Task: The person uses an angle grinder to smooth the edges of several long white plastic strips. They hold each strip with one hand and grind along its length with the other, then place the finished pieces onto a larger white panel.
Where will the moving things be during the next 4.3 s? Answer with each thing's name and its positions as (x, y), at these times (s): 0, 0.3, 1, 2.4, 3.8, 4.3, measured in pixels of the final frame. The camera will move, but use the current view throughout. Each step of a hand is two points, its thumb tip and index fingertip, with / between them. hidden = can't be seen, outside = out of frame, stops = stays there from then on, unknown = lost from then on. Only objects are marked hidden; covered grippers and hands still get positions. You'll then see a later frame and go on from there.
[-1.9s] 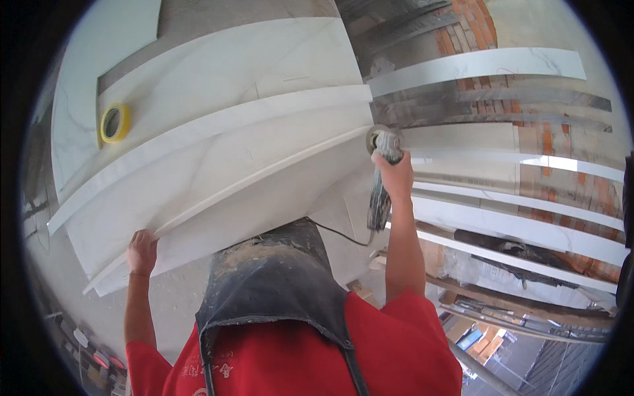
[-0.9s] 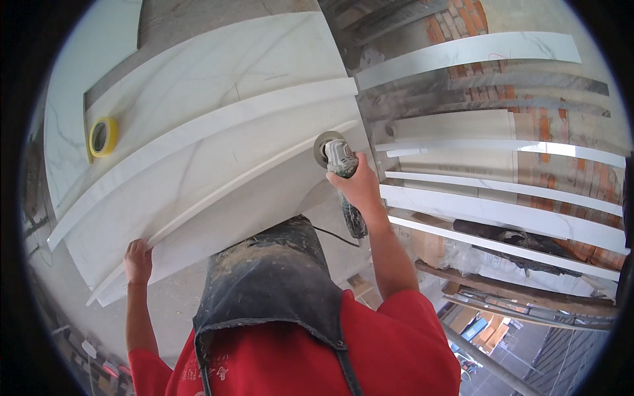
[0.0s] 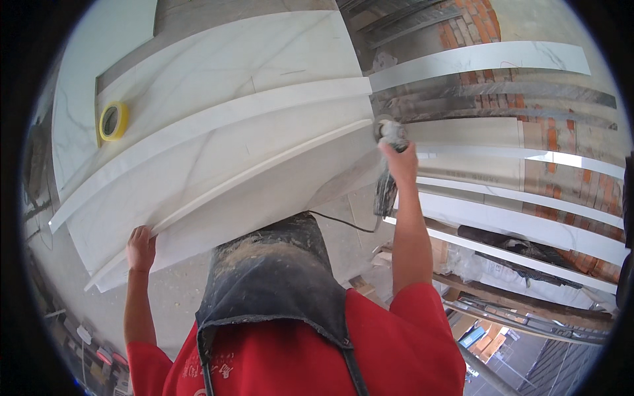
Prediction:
angle grinder: (387, 168) (321, 184) (388, 170) (358, 205) (227, 221) (373, 179)
long flat white strip: (228, 185) (222, 187) (226, 186) (201, 200) (204, 197) (209, 190)
left hand: (153, 236)/(150, 230) (153, 235)/(149, 232) (152, 237)/(149, 232) (163, 231)/(158, 228) (167, 227)/(162, 224) (166, 228)/(161, 223)
right hand: (379, 149)/(402, 145) (314, 196)/(334, 173) (383, 149)/(403, 145) (362, 177)/(377, 174) (229, 239)/(245, 211) (371, 151)/(385, 151)

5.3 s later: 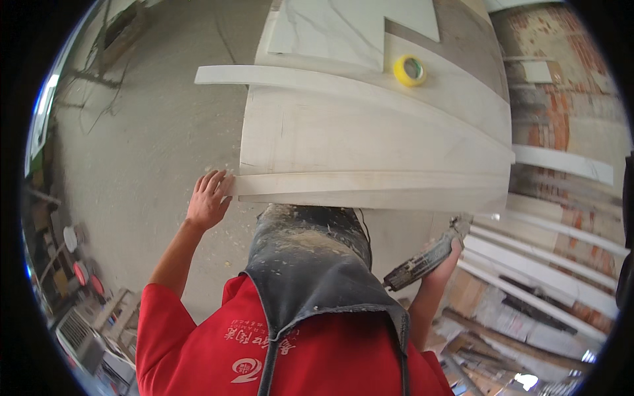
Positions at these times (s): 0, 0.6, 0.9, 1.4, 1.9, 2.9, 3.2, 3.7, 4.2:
angle grinder: (428, 259) (421, 262) (369, 207) (282, 190) (352, 198) (405, 259) (394, 262) (379, 281) (360, 298)
long flat white strip: (381, 181) (385, 174) (387, 168) (385, 167) (376, 168) (389, 163) stops
left hand: (230, 199)/(230, 175) (252, 184)/(259, 166) (264, 177)/(269, 164) (264, 176)/(274, 162) (265, 179)/(270, 164) (263, 167)/(273, 145) (255, 171)/(253, 140) (263, 187)/(258, 159) (264, 155)/(258, 125)
right hand: (459, 239)/(446, 236) (444, 238)/(441, 235) (353, 221)/(385, 197) (277, 211)/(295, 172) (339, 210)/(369, 186) (419, 243)/(427, 238) (411, 245)/(420, 241) (395, 270)/(403, 264) (392, 299)/(387, 293)

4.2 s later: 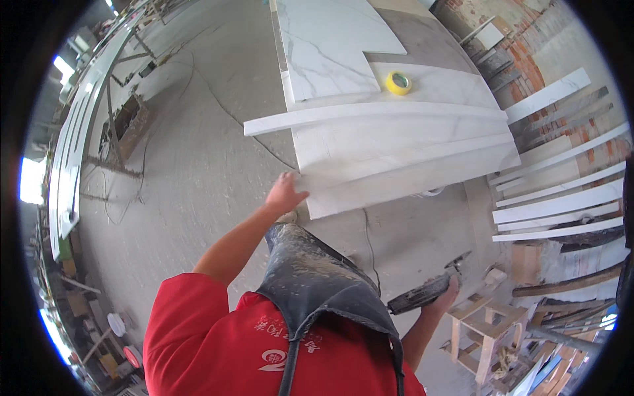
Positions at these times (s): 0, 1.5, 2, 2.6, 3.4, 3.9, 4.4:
angle grinder: (428, 290) (202, 211) (238, 181) (248, 176) (250, 181) (250, 179) (234, 160)
long flat white strip: (406, 161) (411, 164) (379, 176) (379, 174) (382, 174) (384, 175) (389, 186)
left hand: (304, 194)/(291, 171) (312, 181)/(324, 200) (288, 191)/(295, 210) (294, 186)/(297, 209) (296, 186)/(296, 210) (297, 187)/(299, 211) (277, 135)/(288, 168)
right hand: (456, 277)/(450, 276) (210, 228)/(223, 242) (242, 194)/(250, 213) (253, 184)/(262, 204) (254, 182)/(263, 202) (255, 189)/(265, 208) (240, 175)/(246, 189)

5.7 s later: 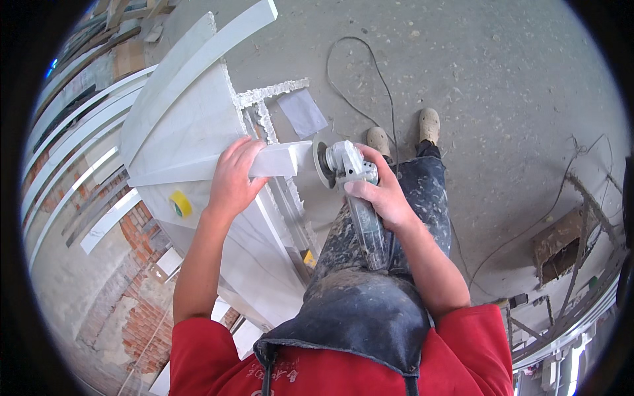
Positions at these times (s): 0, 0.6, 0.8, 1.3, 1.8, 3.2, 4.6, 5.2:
angle grinder: (361, 203) (424, 190) (485, 183) outside hidden (103, 83) (129, 133) (134, 158)
long flat white strip: (183, 77) (183, 77) (183, 77) (183, 77) (175, 119) (178, 156) (155, 145) (169, 124)
long white L-profile strip: (203, 170) (209, 162) (205, 163) (216, 173) (216, 173) (216, 173) (216, 173) (203, 166)
left hand: (266, 176)/(262, 143) (302, 172)/(293, 135) (332, 170)/(311, 136) (316, 122)/(285, 122) (240, 58)/(241, 81) (185, 132)/(187, 157) (137, 151)/(141, 161) (145, 177)/(149, 188)
right hand: (349, 187)/(352, 148) (436, 162)/(442, 136) (515, 145)/(504, 130) unknown

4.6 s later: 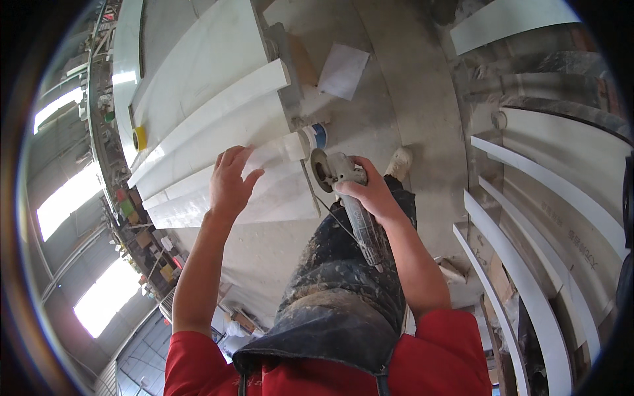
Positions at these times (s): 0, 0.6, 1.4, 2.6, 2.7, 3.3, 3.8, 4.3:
angle grinder: (357, 206) (350, 141) (347, 143) (341, 131) (340, 129) (347, 146) (347, 149) (414, 201)
long flat white strip: (203, 178) (215, 184) stops
long white L-profile strip: (193, 124) (186, 130) (188, 128) (186, 132) (187, 130) (191, 128) (190, 128) (182, 138)
left hand: (260, 173)/(253, 148) (253, 107)/(243, 79) (252, 111)/(244, 82) (245, 117)/(237, 90) (252, 113)/(242, 85) (251, 112)/(242, 87) (256, 113)/(245, 84) (276, 106)/(265, 84)
right hand: (341, 185)/(348, 160) (334, 109)/(338, 90) (326, 117)/(332, 95) (323, 106)/(328, 84) (320, 104)/(325, 84) (327, 125)/(334, 99) (327, 126)/(335, 102) (434, 158)/(433, 155)

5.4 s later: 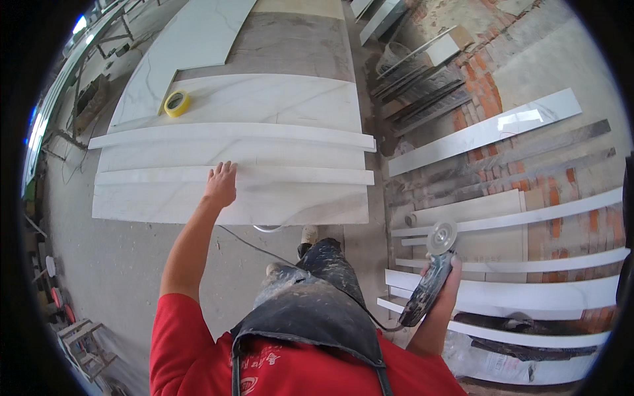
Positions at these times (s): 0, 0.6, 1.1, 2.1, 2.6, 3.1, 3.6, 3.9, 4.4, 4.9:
angle grinder: (431, 277) (422, 265) (400, 260) (417, 253) (424, 224) (422, 215) (373, 273) (332, 311) (237, 348) (144, 300)
long flat white strip: (233, 175) (207, 210) (202, 211) (230, 212) (225, 215) (221, 205) (193, 203) (187, 196) (183, 197) (179, 205)
left hand: (231, 185)/(233, 165) (225, 214)/(224, 211) (249, 221)/(249, 218) (265, 224)/(268, 208) (296, 221)/(297, 213) (297, 211)/(297, 210) (210, 208)/(211, 204) (148, 202)/(146, 192) (94, 217)/(87, 201) (109, 208)/(111, 200)
right hand: (456, 254)/(434, 253) (445, 233)/(424, 228) (424, 237)/(399, 235) (414, 231)/(414, 224) (425, 200)/(419, 200) (428, 186)/(415, 194) (401, 253)/(380, 250) (359, 302)/(337, 292) (249, 346)/(241, 335) (143, 285)/(152, 285)

